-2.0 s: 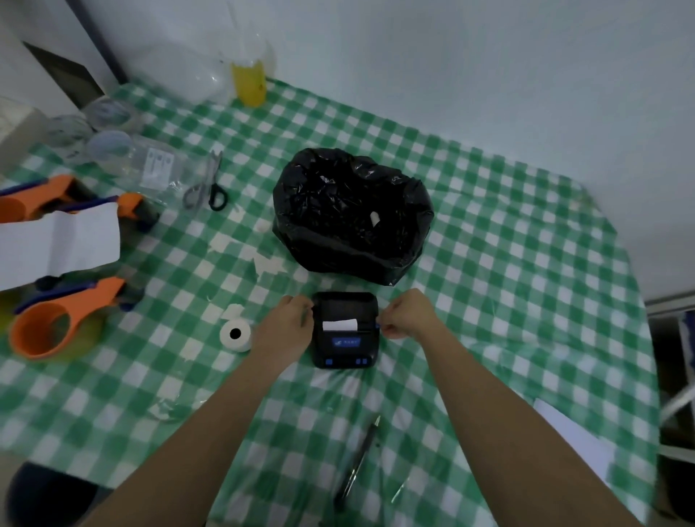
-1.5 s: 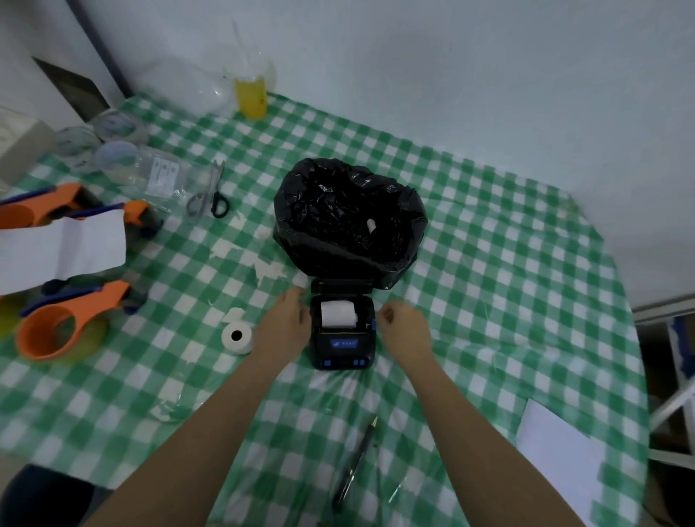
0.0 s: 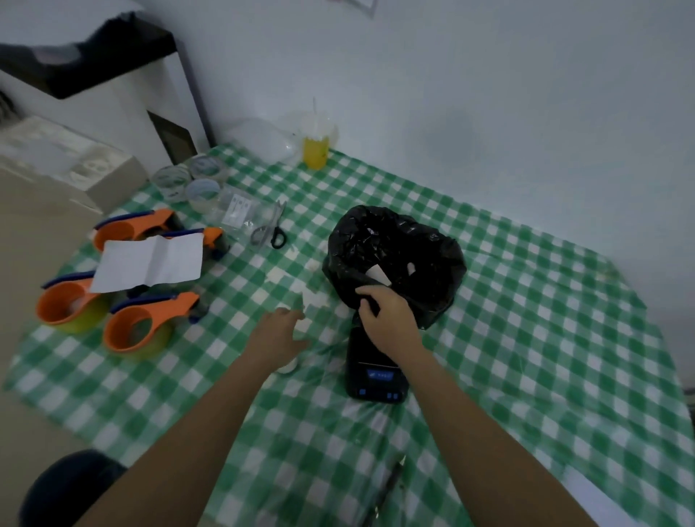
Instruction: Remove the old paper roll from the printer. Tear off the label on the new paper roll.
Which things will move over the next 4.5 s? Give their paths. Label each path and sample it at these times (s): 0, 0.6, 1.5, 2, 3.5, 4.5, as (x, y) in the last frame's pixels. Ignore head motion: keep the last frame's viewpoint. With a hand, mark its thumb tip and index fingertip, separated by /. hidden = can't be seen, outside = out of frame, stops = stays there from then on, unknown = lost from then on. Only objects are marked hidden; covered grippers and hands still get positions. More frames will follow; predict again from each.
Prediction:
full white paper roll: (287, 363) (309, 332) (385, 284) (383, 277) (378, 297) (401, 283)
red-bordered sticker label: hidden (323, 333) (387, 282) (388, 281) (381, 295) (404, 288)
left hand: (307, 339)/(301, 312) (309, 343)/(315, 318) (378, 254)/(381, 271) (387, 254)/(381, 257) (377, 266)/(373, 280) (390, 272)/(396, 266)
right hand: (362, 299)/(358, 288) (336, 324)/(331, 320) (406, 271)/(403, 258) (398, 270)/(392, 263) (410, 278)/(403, 263) (415, 267)/(396, 259)

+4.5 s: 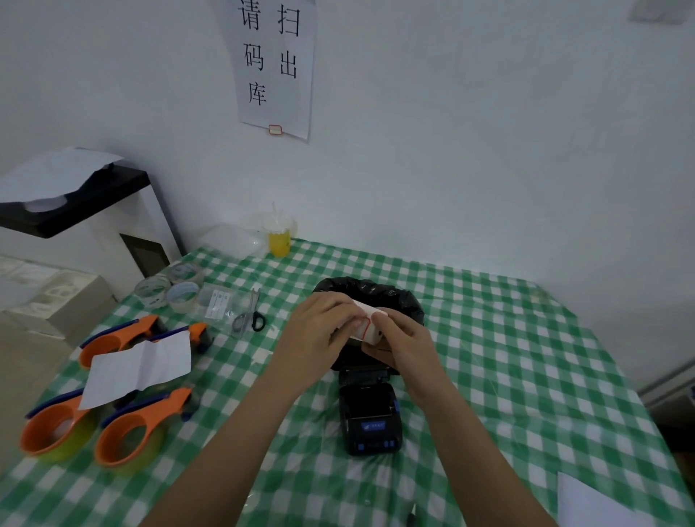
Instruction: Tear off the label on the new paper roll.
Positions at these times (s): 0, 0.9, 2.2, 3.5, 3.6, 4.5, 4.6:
full white paper roll: (366, 324) (368, 335) (369, 303) (377, 294) (373, 290) (364, 288) (363, 288)
red-bordered sticker label: (370, 329) (361, 336) (360, 308) (391, 286) (388, 281) stops
left hand: (357, 319)/(361, 314) (351, 323)/(361, 324) (357, 304)/(359, 309) (373, 278)/(379, 269) (371, 272)/(378, 267) (374, 265)/(376, 262) (373, 264)/(375, 261)
right hand: (374, 311)/(360, 309) (375, 320)/(362, 326) (382, 308)/(371, 301) (394, 289)/(363, 304) (397, 287)/(374, 298) (388, 289)/(386, 297) (387, 288)/(388, 299)

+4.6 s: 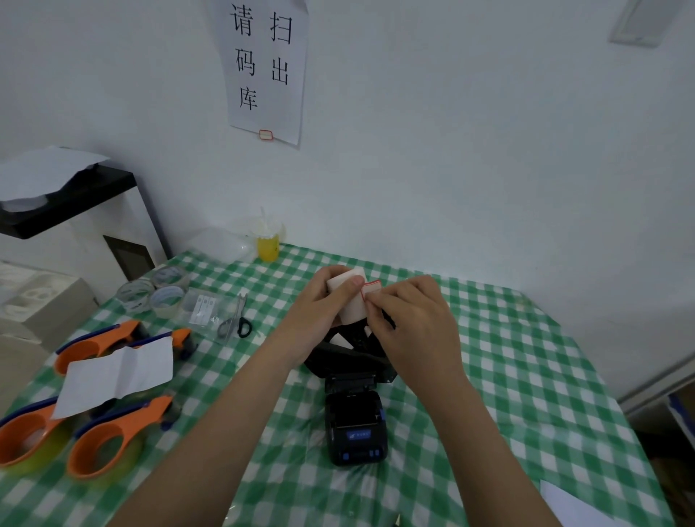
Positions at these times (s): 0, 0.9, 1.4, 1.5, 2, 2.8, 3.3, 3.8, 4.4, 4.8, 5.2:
full white paper roll: (349, 297) (350, 290) (351, 291) (351, 292) (352, 296) (344, 309) (337, 312) (318, 319) (311, 321) (329, 324) (354, 347)
red-bordered sticker label: (371, 289) (370, 281) (372, 282) (372, 282) (372, 288) (364, 304) (380, 302) (355, 321) hidden hidden hidden
left hand: (359, 273)/(361, 270) (360, 267)/(360, 264) (361, 268)/(361, 264) (360, 268)/(361, 265) (360, 274)/(361, 270) (348, 292)/(349, 287) (341, 297)/(342, 294) (321, 305)/(322, 306) (314, 308)/(314, 308) (329, 312)/(332, 309) (350, 335)/(353, 332)
right hand: (372, 296)/(373, 308) (374, 289)/(367, 285) (370, 291)/(365, 286) (375, 287)/(367, 282) (381, 292)/(371, 289) (371, 304)/(364, 305) (384, 307)/(380, 305) (360, 325)/(355, 323) (349, 331)/(345, 335) (343, 316)/(334, 318) (352, 353)/(355, 341)

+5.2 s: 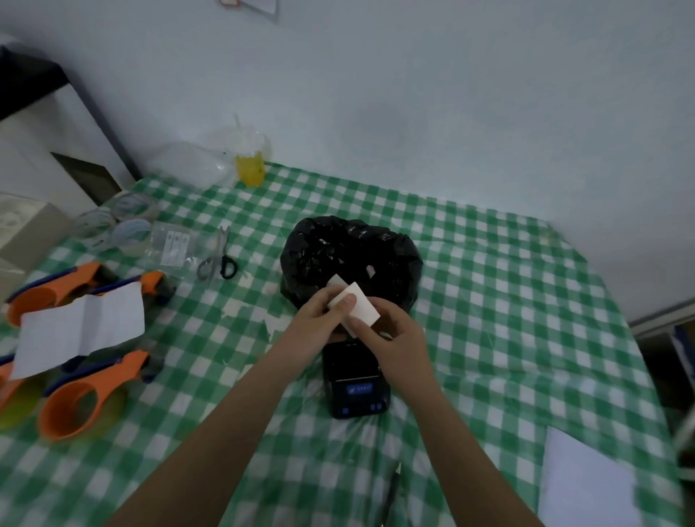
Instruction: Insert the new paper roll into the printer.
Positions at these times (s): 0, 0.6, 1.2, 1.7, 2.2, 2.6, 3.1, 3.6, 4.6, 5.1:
full white paper roll: (355, 309) (359, 343) (362, 362) (359, 359) (354, 359) (350, 361) (357, 362) (352, 364) hidden hidden
left hand: (350, 293)/(354, 288) (345, 326)/(350, 326) (356, 357)/(348, 348) (335, 369)/(339, 357) (339, 365)/(334, 363) (338, 371)/(332, 374) (342, 365)/(336, 370) (336, 337)/(336, 335) (339, 374)/(346, 363) (336, 370)/(330, 355)
right hand: (353, 318)/(357, 301) (358, 348)/(375, 306) (357, 361)/(371, 347) (358, 361)/(363, 345) (353, 347)/(359, 350) (354, 346)/(364, 351) (367, 364)/(363, 356) (368, 376)/(367, 371) (375, 362)/(378, 362) (381, 355)/(383, 340)

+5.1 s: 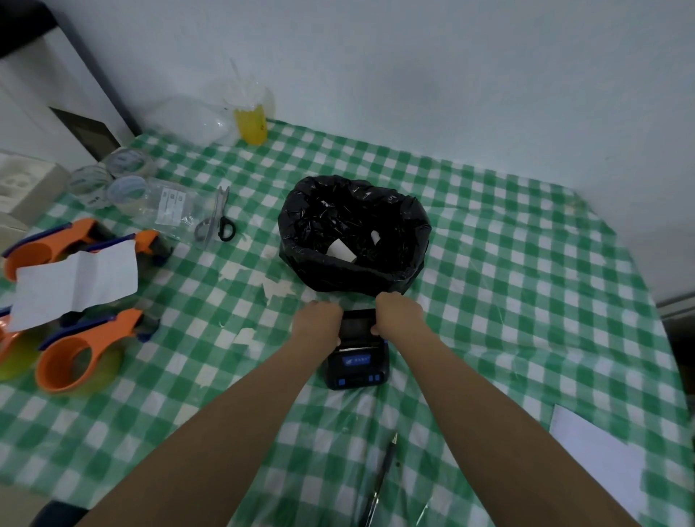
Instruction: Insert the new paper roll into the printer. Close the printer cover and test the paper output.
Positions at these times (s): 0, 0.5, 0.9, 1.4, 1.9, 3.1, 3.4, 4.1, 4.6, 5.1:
left hand: (333, 336)/(327, 321) (335, 340)/(329, 334) (343, 386)/(327, 354) (341, 384)/(328, 359) (341, 382)/(327, 359) (342, 383)/(322, 356) (341, 382)/(322, 356) (341, 383)/(323, 357) (341, 383)/(324, 359) (339, 384)/(326, 363)
right hand: (381, 323)/(385, 308) (376, 337)/(375, 328) (391, 372)/(388, 343) (394, 377)/(390, 345) stops

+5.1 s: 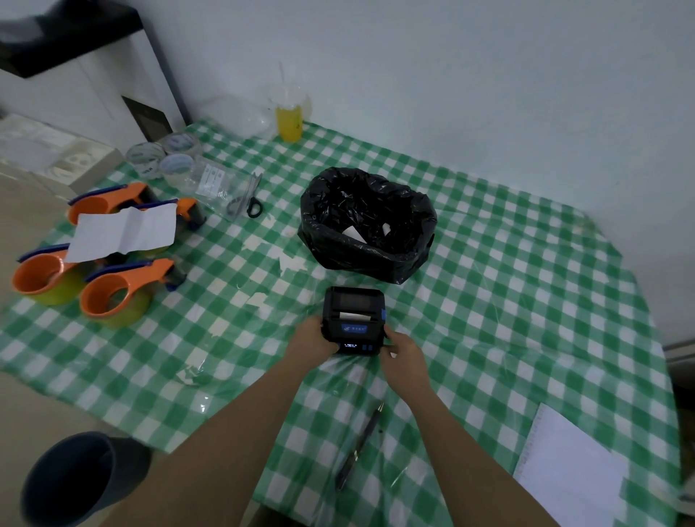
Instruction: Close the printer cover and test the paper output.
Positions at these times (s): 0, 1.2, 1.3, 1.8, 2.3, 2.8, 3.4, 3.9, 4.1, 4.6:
left hand: (335, 346)/(326, 328) (318, 338)/(315, 320) (319, 337)/(315, 320) (318, 333)/(315, 317) (321, 331)/(317, 316) (320, 333)/(316, 318) (323, 328)/(314, 309) (322, 328)/(315, 310) (321, 325)/(317, 308) (323, 310)/(319, 293)
right hand: (386, 348)/(387, 323) (373, 346)/(379, 333) (372, 345)/(379, 331) (374, 345)/(382, 325) (378, 344)/(385, 326) (380, 345)/(384, 329) (381, 346)/(383, 327) (382, 347)/(384, 329) (383, 344)/(384, 328) (384, 330)/(385, 313)

